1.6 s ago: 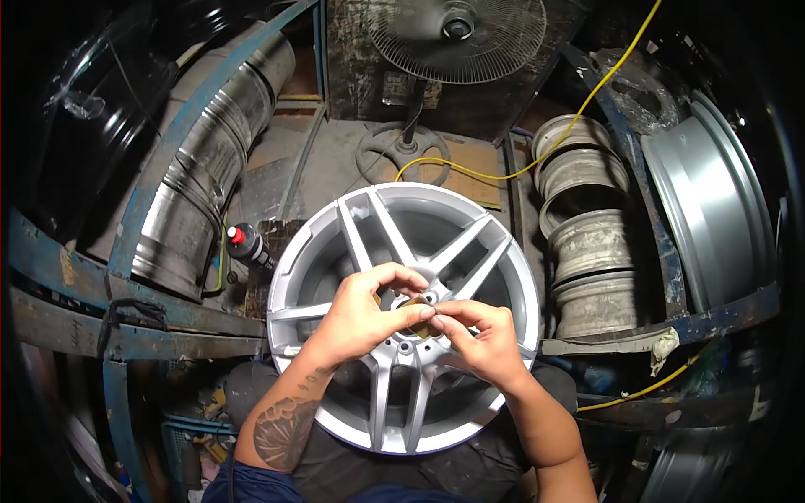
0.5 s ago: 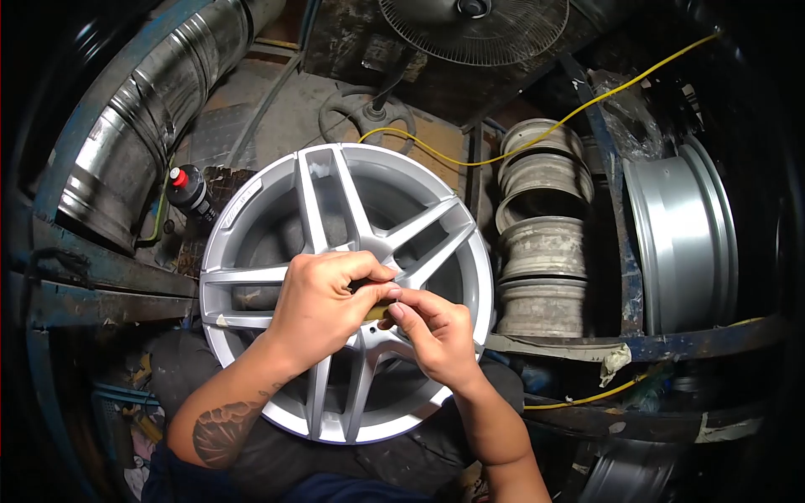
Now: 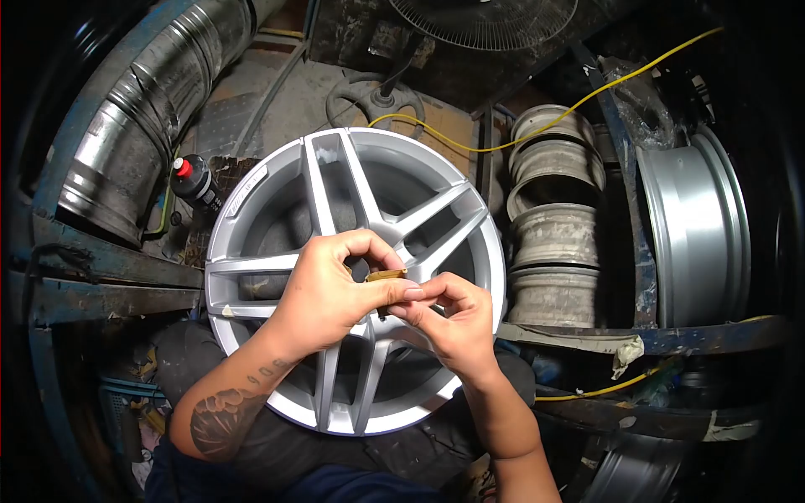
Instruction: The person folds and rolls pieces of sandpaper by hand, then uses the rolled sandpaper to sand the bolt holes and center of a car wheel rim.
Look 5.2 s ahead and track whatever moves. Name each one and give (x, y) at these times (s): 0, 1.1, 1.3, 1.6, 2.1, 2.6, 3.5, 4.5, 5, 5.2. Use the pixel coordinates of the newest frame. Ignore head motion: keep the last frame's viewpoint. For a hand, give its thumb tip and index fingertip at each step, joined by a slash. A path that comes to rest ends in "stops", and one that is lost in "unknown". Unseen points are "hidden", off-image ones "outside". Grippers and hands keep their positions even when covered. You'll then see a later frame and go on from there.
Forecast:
small folded piece of sandpaper: (386, 279) (402, 291) (407, 283) (416, 281) (415, 280) (419, 277) (407, 271) (413, 280) (414, 260) (415, 268)
black round sanding block with yellow-backed sandpaper: hidden (362, 291) (366, 291) (365, 282) (355, 272) (372, 290) (362, 280) (358, 274) (358, 250) (360, 254)
left hand: (413, 290)/(397, 277) (420, 301)/(432, 252) (424, 300)/(426, 236) (423, 296)/(408, 259) (412, 284)/(401, 250) (414, 282)/(412, 259) (412, 272)/(398, 224) (417, 280)/(421, 242) (414, 266)/(401, 216) (417, 276)/(409, 220)
right hand: (400, 303)/(402, 298) (405, 315)/(413, 303) (413, 302)/(424, 294) (424, 297)/(435, 292) (418, 290)/(430, 274) (422, 290)/(426, 282) (412, 295)/(410, 278) (418, 301)/(421, 291) (423, 284)/(421, 270) (426, 293)/(414, 277)

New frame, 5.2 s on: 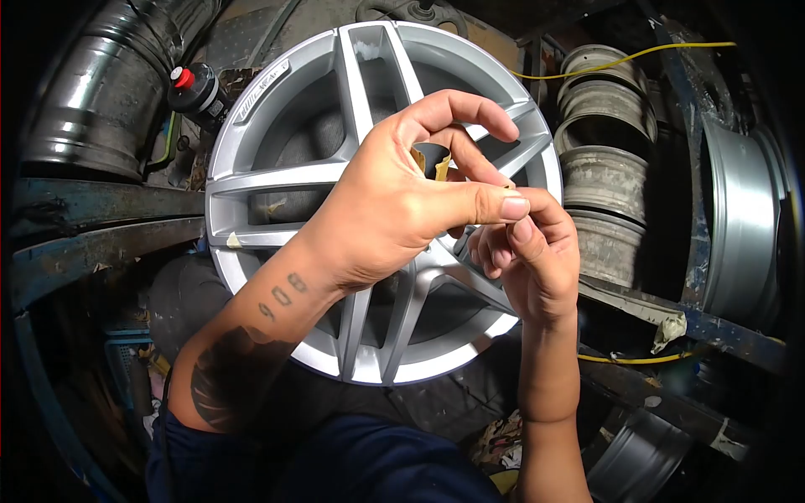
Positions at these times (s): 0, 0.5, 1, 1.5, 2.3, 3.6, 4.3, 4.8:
small folded piece of sandpaper: (508, 190) (508, 174) (485, 228) (455, 218) (470, 186) (442, 226) (440, 221) (442, 219)
black round sanding block with yellow-backed sandpaper: (430, 160) (403, 271) (390, 326) hidden hidden (379, 333) (380, 324) (386, 322)
left hand: (521, 202)/(500, 122) (418, 278)/(411, 245) (419, 284)/(410, 252) (434, 359)/(431, 298) (434, 326)/(432, 283) (401, 344)/(429, 315) (402, 356)/(406, 331) (402, 356)/(417, 326)
right hand: (517, 226)/(501, 202) (523, 195)/(525, 179) (501, 238)/(501, 224) (472, 228)/(467, 212) (484, 195)/(481, 184) (454, 238)/(452, 230) (447, 233)/(449, 228) (449, 231)/(452, 229)

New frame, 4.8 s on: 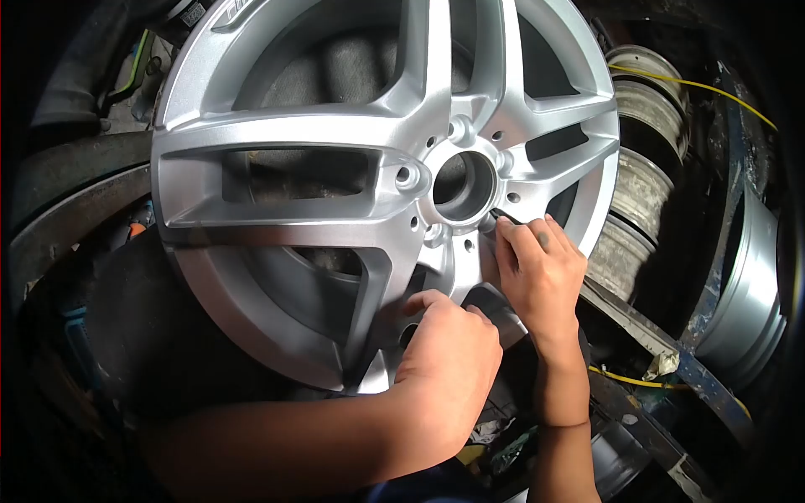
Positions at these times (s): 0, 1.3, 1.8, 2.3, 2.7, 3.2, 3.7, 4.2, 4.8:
left hand: (429, 382)/(446, 342) (432, 359)/(461, 321) (431, 370)/(446, 331) (422, 388)/(435, 350) (436, 343)/(471, 291) (430, 347)/(470, 295) (434, 351)/(471, 298) (429, 359)/(476, 300) (427, 363)/(475, 305)

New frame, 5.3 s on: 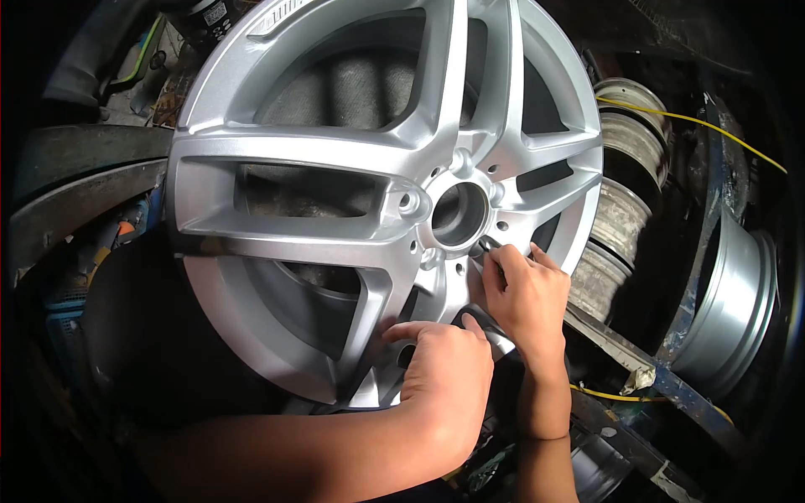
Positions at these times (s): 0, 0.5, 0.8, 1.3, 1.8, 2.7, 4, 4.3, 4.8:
small folded piece of sandpaper: (488, 244) (487, 242) (486, 242) (490, 244) (486, 241) (544, 271) (594, 286) stops
black round sanding block with yellow-backed sandpaper: (407, 356) (409, 356) (407, 354) (409, 355) (414, 350) (488, 338) (575, 311) (563, 300) (560, 289)
left hand: (426, 373)/(468, 319) (428, 373)/(469, 317) (429, 377)/(470, 317) (423, 373)/(472, 315) (426, 385)/(473, 313) (520, 312)/(472, 248) (607, 305)/(620, 270) (594, 302)/(595, 282) (592, 290)/(586, 284)
right hand: (493, 260)/(502, 268) (492, 254)/(500, 264) (490, 258)/(499, 265) (494, 262)/(502, 268) (489, 258)/(501, 263) (553, 285)/(560, 284) (575, 290)/(580, 283) (572, 297)/(583, 290) (575, 296)/(586, 290)

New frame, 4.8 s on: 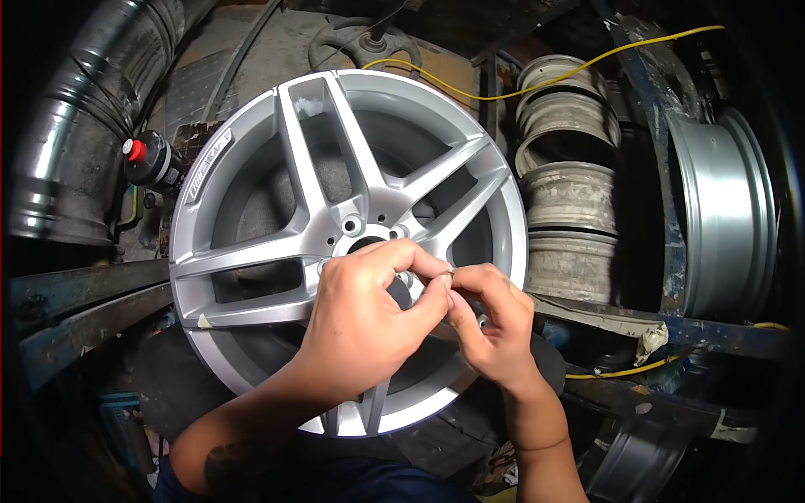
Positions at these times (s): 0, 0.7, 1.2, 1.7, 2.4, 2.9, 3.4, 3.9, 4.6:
small folded piece of sandpaper: (448, 275) (460, 284) (466, 286) (476, 276) (465, 274) (473, 279) (460, 269) (406, 284) (398, 276)
left hand: (436, 283)/(431, 280) (444, 293)/(443, 287) (467, 298)/(459, 291) (476, 287)/(468, 280) (457, 279)/(443, 287) (466, 287)/(461, 284) (463, 288)/(454, 270) (427, 420)/(426, 414) outside
right hand: (446, 293)/(448, 284) (456, 296)/(454, 291) (465, 297)/(458, 289) (475, 305)/(468, 277) (461, 290)/(469, 274) (477, 298)/(480, 281) (474, 279)/(476, 267) (414, 292)/(416, 288) (401, 284)/(406, 279)

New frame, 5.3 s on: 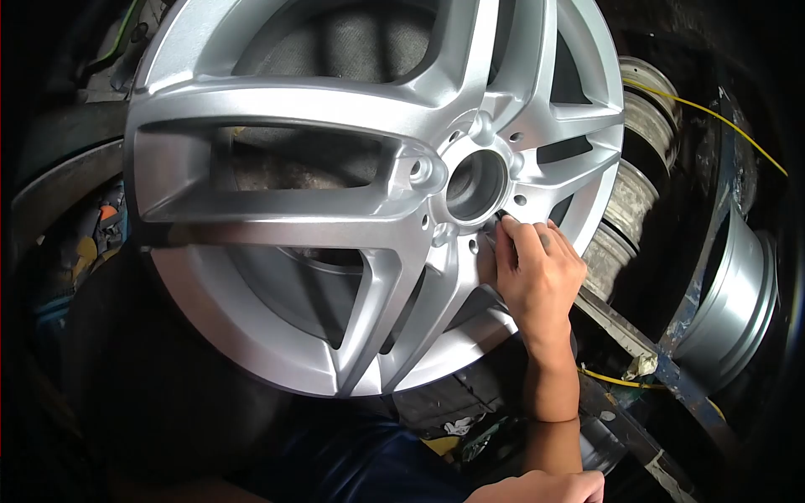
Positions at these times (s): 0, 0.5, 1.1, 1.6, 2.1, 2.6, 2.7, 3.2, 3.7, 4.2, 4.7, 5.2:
small folded piece of sandpaper: (501, 215) (530, 252) (655, 350) (603, 336) (582, 287) (514, 223) (510, 219) (502, 217) stops
left hand: outside outside (647, 363)/(628, 348) (591, 346)/(560, 344) (564, 440)/(546, 413) (546, 453)/(541, 440) (548, 449)/(543, 436) (549, 440)/(548, 422) (552, 438)/(554, 417) (554, 446)/(560, 421) (553, 445)/(563, 415) (549, 443)/(560, 415)
right hand: (503, 227)/(511, 225) (535, 265)/(546, 262) (652, 357)/(670, 349) (611, 352)/(629, 333) (578, 288)/(581, 282) (513, 235)/(526, 223) (510, 233)/(521, 220) (503, 231)/(510, 215) stops

